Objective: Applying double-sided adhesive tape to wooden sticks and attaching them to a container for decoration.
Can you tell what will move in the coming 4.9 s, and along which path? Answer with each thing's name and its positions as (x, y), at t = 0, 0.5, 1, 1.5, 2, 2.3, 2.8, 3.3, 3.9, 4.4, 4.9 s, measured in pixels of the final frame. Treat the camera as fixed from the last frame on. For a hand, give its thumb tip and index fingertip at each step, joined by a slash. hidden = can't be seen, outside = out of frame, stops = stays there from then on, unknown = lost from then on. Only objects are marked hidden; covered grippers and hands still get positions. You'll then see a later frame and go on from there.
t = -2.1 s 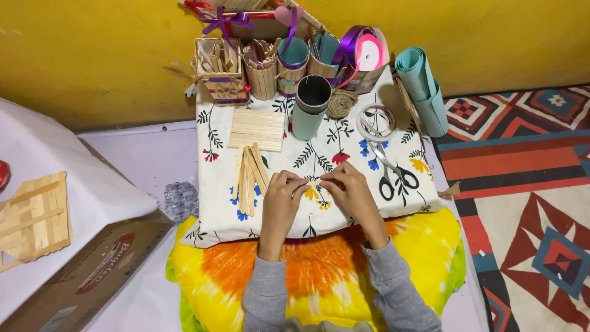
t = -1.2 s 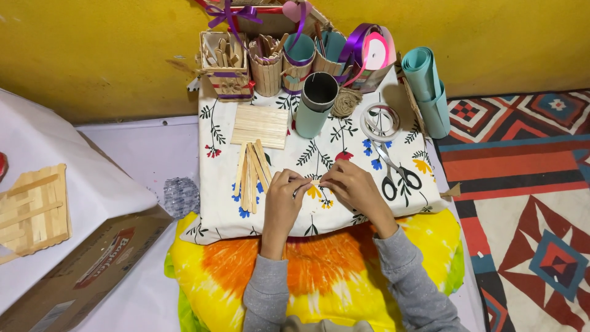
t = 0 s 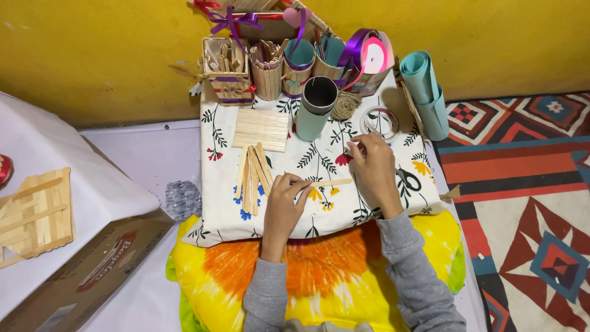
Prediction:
wooden craft stick: (326, 184) (333, 184) (340, 183) (337, 184) (342, 188) stops
white double-sided tape roll: (379, 124) (379, 124) (379, 124) (383, 126) (335, 171) (326, 181) (324, 174) (335, 174) (335, 174) (315, 184) (296, 199)
left hand: (312, 188)/(311, 184) (315, 188)/(313, 184) (318, 188)/(317, 184) (318, 190)/(315, 185) (356, 202)/(322, 149) (347, 207)/(317, 150) (343, 195)/(309, 152) (316, 189)/(319, 175) (328, 179)/(316, 146) (340, 210)/(319, 151) (326, 221)/(301, 171)
right hand: (348, 145)/(352, 144) (377, 132)/(378, 129) (438, 154)/(440, 149) (383, 139)/(385, 136) (352, 195)/(350, 189) (346, 199)/(338, 192) (351, 183)/(344, 174) (357, 173)/(354, 152) (352, 181)/(357, 172) (343, 182)/(337, 174) (330, 189)/(326, 174)

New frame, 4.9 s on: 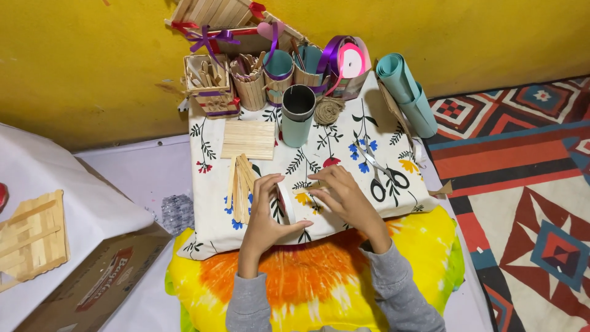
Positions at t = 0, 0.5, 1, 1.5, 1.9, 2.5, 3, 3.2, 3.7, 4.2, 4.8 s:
left hand: (312, 224)/(284, 176) (313, 227)/(289, 181) (311, 229)/(296, 185) (309, 230)/(298, 187) (310, 229)/(297, 188) (312, 237)/(290, 188) (305, 227)/(287, 198) (304, 226)/(285, 195) (307, 229)/(288, 195) (300, 230)/(285, 191) (301, 233)/(282, 181)
right hand: (312, 192)/(309, 178) (292, 211)/(292, 194) (299, 215)/(299, 194) (301, 218)/(300, 202) (300, 219)/(300, 202) (298, 206)/(297, 198) (288, 211)/(288, 202) (287, 210)/(285, 182) (287, 193)/(279, 182) (286, 196)/(285, 194) (319, 195)/(313, 181)

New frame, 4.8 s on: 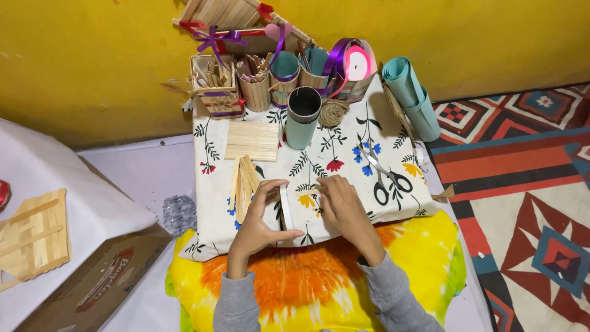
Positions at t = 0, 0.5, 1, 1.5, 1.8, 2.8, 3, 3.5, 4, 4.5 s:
white double-sided tape roll: (284, 208) (290, 204) (290, 204) (287, 202) (289, 205) (286, 209) (286, 208) (286, 207) (282, 203) (255, 162)
black-handled scissors: (382, 171) (386, 170) (382, 176) (378, 182) (343, 188) (322, 188) (322, 188) (323, 188) (346, 169) (372, 161)
left hand: (304, 234)/(286, 182) (307, 227)/(289, 180) (306, 228)/(289, 180) (301, 229)/(288, 178) (300, 232)/(290, 180) (298, 235)/(293, 182) (298, 235)/(293, 182) (298, 235)/(292, 181) (299, 226)/(273, 167) (278, 175)/(248, 121)
right hand: (323, 195)/(316, 182) (383, 189)/(402, 181) (387, 196)/(400, 189) (385, 205)/(386, 188) (366, 208)/(364, 195) (344, 194)/(350, 198) (343, 195)/(350, 199) (344, 195)/(350, 199) (365, 179)/(363, 173) (386, 175)/(391, 165)

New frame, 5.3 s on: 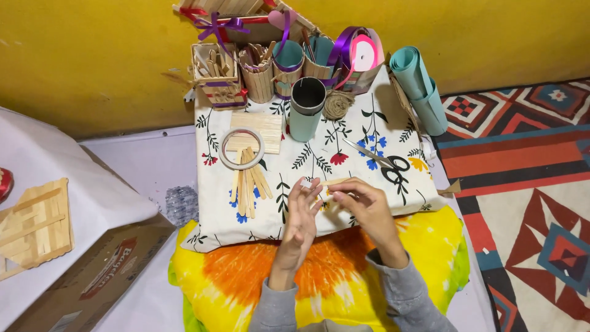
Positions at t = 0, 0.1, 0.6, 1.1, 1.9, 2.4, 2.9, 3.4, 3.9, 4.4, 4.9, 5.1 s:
wooden craft stick: (329, 183) (329, 183) (329, 183) (329, 183) (329, 183) (329, 183) (316, 185) (317, 186) (319, 185) (313, 171) (317, 174) (318, 173)
small piece of white tape: (318, 184) (309, 187) (318, 191) (320, 187) (320, 184) (320, 184) (321, 185) (321, 186) (317, 179) (313, 173) hidden hidden
left hand: (296, 236)/(303, 175) (305, 237)/(308, 178) (328, 232)/(314, 182) (320, 201)/(315, 190) (316, 200)/(315, 188) (316, 200)/(315, 187) (314, 201)/(321, 187) (314, 200)/(320, 188) (313, 186)/(310, 184) (306, 171)/(309, 168) (311, 173)/(312, 170) (311, 173)/(313, 168)
right hand: (333, 195)/(329, 188) (322, 195)/(318, 187) (325, 194)/(323, 194) (332, 183)/(330, 182) (330, 182)/(330, 184) (331, 182)/(330, 183) (329, 182)/(331, 183) (329, 184)/(332, 184) (328, 189)/(332, 184) (321, 174)/(317, 173) (320, 176)/(322, 177) (325, 173)/(321, 175)

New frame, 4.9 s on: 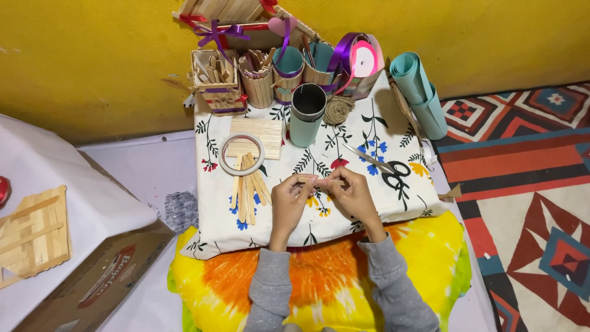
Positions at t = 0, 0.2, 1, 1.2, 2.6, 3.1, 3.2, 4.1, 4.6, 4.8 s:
left hand: (314, 180)/(316, 176) (314, 179)/(316, 175) (305, 175)/(313, 171) (305, 174)/(312, 170) (331, 199)/(331, 182) (328, 194)/(321, 181) stops
right hand: (323, 183)/(325, 183) (328, 179)/(325, 181) (324, 182)/(320, 185) (323, 186)/(318, 188) (324, 173)/(329, 156) (320, 183)/(324, 176) stops

